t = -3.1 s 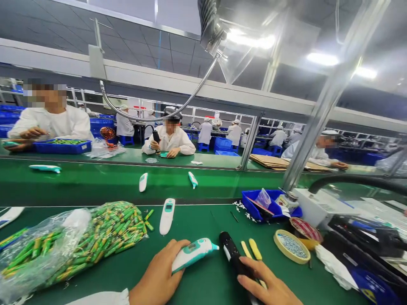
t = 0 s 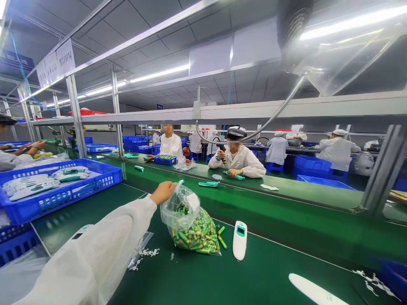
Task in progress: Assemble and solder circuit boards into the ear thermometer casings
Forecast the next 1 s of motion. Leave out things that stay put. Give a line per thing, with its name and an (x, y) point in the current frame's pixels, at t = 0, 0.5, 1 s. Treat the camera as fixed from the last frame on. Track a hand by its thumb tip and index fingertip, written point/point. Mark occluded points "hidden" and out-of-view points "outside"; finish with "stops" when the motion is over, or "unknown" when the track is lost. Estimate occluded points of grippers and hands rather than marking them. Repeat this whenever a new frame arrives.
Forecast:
teal and white ear thermometer: (316, 292) (316, 292) outside
left hand: (178, 186)/(176, 184) (178, 208)/(176, 201) outside/(300, 284)

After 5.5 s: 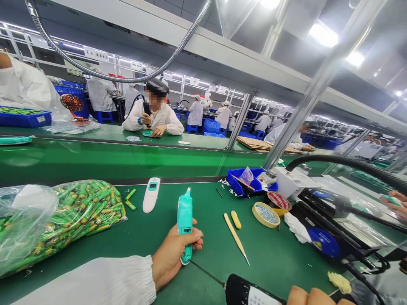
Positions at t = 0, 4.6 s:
teal and white ear thermometer: (185, 225) (166, 204)
left hand: (202, 230)/(196, 222) (180, 209)/(178, 198)

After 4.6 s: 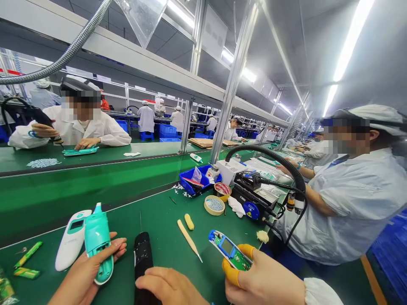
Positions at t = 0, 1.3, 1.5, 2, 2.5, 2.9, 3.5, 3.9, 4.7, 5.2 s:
black electric screwdriver: (144, 267) (149, 279) stops
open thermometer casing with circuit board: (231, 252) (216, 263) (208, 266) (189, 272) (176, 273) stops
left hand: (122, 241)/(118, 228) (125, 240)/(121, 230) (125, 239)/(121, 231) (126, 238)/(120, 230) (127, 238)/(122, 231) (128, 236)/(121, 229) (131, 234)/(123, 229) stops
right hand: outside/(129, 300) (221, 248)/(210, 275) unknown

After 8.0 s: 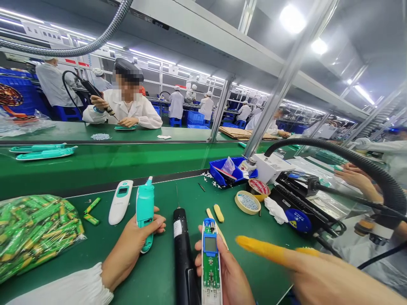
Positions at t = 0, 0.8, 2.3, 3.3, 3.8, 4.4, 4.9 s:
teal and white ear thermometer: (146, 215) (146, 216) (150, 199) (143, 202) stops
open thermometer casing with circuit board: (211, 263) (211, 266) (213, 266) (212, 242) stops
left hand: (166, 213)/(159, 206) (168, 214)/(160, 208) (148, 207)/(146, 194) (221, 236)/(218, 217) (220, 241)/(217, 220) (219, 240)/(219, 222) (222, 239)/(222, 224)
right hand: (217, 236)/(203, 232) (217, 233)/(203, 231) (221, 232)/(201, 233) (224, 211)/(205, 211) (215, 216)/(209, 218) (236, 294)/(262, 291) (219, 277)/(251, 284)

